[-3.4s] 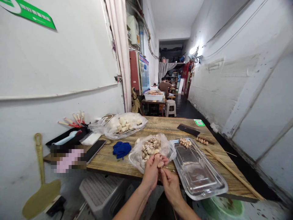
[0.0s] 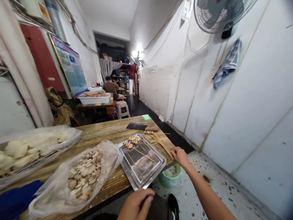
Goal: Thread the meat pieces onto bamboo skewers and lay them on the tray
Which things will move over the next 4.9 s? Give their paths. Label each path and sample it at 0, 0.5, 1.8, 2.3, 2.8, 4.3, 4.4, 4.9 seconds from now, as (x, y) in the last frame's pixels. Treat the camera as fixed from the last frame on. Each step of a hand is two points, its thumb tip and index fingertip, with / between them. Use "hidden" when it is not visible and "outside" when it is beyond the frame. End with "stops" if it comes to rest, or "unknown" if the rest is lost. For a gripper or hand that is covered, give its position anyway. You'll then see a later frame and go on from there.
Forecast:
thin bamboo skewer: hidden (171, 152) outside outside (120, 213) (102, 176) (102, 178) (97, 183)
small pale meat piece: hidden hidden hidden hidden (87, 181) (83, 177) (83, 177) (80, 181)
left hand: (158, 190)/(163, 189) (176, 157)/(174, 152) (141, 216)/outside (76, 205)/(83, 201) (90, 183)/(92, 181) (80, 180)/(85, 175) (81, 181)/(86, 176) (80, 183)/(86, 180)
right hand: (172, 152)/(173, 155) (177, 155)/(178, 160) unknown

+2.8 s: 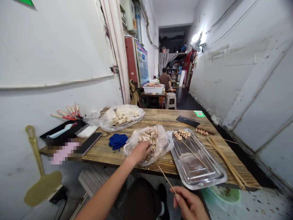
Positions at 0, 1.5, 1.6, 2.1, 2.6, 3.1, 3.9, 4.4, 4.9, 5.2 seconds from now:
thin bamboo skewer: (172, 188) (160, 149) (160, 150) stops
left hand: (150, 148)/(152, 148) (148, 144)/(149, 142) (148, 145)/(150, 143) (148, 146)/(150, 146) (150, 147)/(150, 142) (150, 146)/(149, 144) (148, 146)/(148, 140) (148, 147)/(148, 141) (148, 148)/(150, 145) (149, 149)/(152, 144)
right hand: (175, 194)/(169, 191) (152, 143)/(151, 143) (153, 144)/(150, 143) (150, 146)/(148, 147) (152, 142)/(151, 150) (152, 143)/(152, 148) (151, 143)/(149, 151) (152, 147)/(148, 147) (153, 144)/(151, 146) (152, 146)/(149, 150)

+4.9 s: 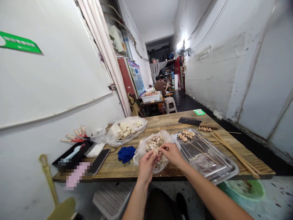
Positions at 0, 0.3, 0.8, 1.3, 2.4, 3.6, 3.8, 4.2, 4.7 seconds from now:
right hand: (160, 149)/(158, 151) (159, 151)/(157, 155) (158, 151)/(158, 155) (161, 152)/(161, 158) (161, 151)/(158, 157) (161, 153)/(159, 160) (160, 153)/(160, 158) (160, 148)/(160, 155) (159, 150)/(157, 150)

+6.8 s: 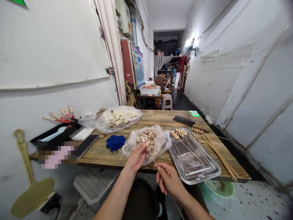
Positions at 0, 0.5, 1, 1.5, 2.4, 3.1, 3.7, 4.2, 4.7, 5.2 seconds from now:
thin bamboo skewer: (163, 176) (166, 177) (165, 176) (166, 177) (164, 178) (167, 172) (168, 179) (162, 171) (159, 168) (159, 166)
small pale meat piece: (147, 144) (149, 145) (150, 145) (151, 144) (151, 145) (160, 155) (159, 163) (158, 154) (155, 152) (154, 151)
small pale meat piece: hidden hidden hidden hidden hidden hidden (145, 155) (152, 152) (150, 150) (149, 149)
left hand: (146, 145)/(147, 141) (147, 145)/(149, 143) (148, 146)/(149, 143) (149, 145)/(150, 142) (150, 146)/(151, 143) (143, 145)/(142, 141) (148, 157)/(147, 160) (154, 155)/(153, 150) (149, 152)/(151, 149) (148, 151)/(150, 148)
right hand: (157, 166)/(153, 166) (160, 164)/(155, 163) (159, 165)/(155, 164) (159, 165)/(155, 163) (159, 166)/(155, 167) (162, 155)/(159, 155) (161, 163)/(157, 165) (155, 152)/(155, 156) (152, 150)/(150, 150) (152, 148)/(150, 148)

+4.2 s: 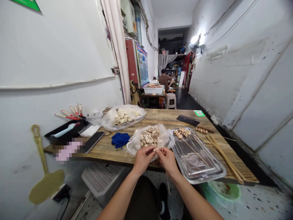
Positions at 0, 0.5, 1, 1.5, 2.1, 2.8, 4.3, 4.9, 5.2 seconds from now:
thin bamboo skewer: (165, 169) (162, 166) (162, 163) (162, 156) (163, 159) (165, 158) (164, 157) (163, 178) (164, 177)
small pale meat piece: (161, 152) (158, 150) (158, 148) (157, 145) (157, 147) (159, 149) (158, 149) (155, 164) (155, 163)
small pale meat piece: (156, 150) (153, 148) (153, 147) (156, 144) (155, 145) (156, 147) (155, 147) (153, 158) (154, 158)
small pale meat piece: hidden hidden hidden (144, 140) (150, 146) stops
left hand: (157, 153)/(157, 147) (152, 149)/(154, 146) (151, 149)/(154, 146) (146, 140)/(147, 144) (150, 147)/(153, 144) (152, 149)/(154, 146) (153, 150)/(154, 146) (149, 146)/(148, 145) (148, 145)/(147, 145)
right hand: (158, 150)/(158, 153) (155, 148)/(153, 147) (155, 146)/(154, 146) (156, 144)/(153, 145) (155, 145)/(151, 147) (155, 148)/(153, 148) (152, 147)/(153, 153) (156, 165)/(152, 167) (158, 164)/(153, 166)

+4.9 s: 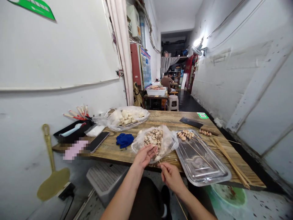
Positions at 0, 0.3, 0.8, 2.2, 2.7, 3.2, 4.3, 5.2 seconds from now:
thin bamboo skewer: (168, 178) (169, 177) (168, 178) (168, 177) (168, 178) (168, 178) (165, 178) (184, 180)
small pale meat piece: (159, 164) (160, 163) (159, 164) (160, 160) (160, 160) (160, 161) (159, 160) (176, 160)
small pale meat piece: (158, 158) (159, 158) (158, 159) (159, 157) (159, 158) (159, 158) (158, 158) (175, 156)
small pale meat piece: (155, 147) (155, 147) (156, 148) (155, 147) (155, 147) (155, 148) (155, 148) (174, 150)
left hand: (153, 146)/(152, 146) (152, 145)/(152, 145) (153, 145)/(152, 146) (153, 145)/(152, 145) (153, 146)/(153, 145) (154, 146)/(153, 146) (154, 147)/(155, 147) (142, 153)/(141, 150)
right hand: (161, 165)/(157, 167) (162, 164)/(158, 166) (161, 165)/(157, 167) (162, 164)/(158, 165) (161, 165)/(158, 167) (162, 165)/(158, 167) (160, 164)/(158, 172) (178, 164)/(174, 163)

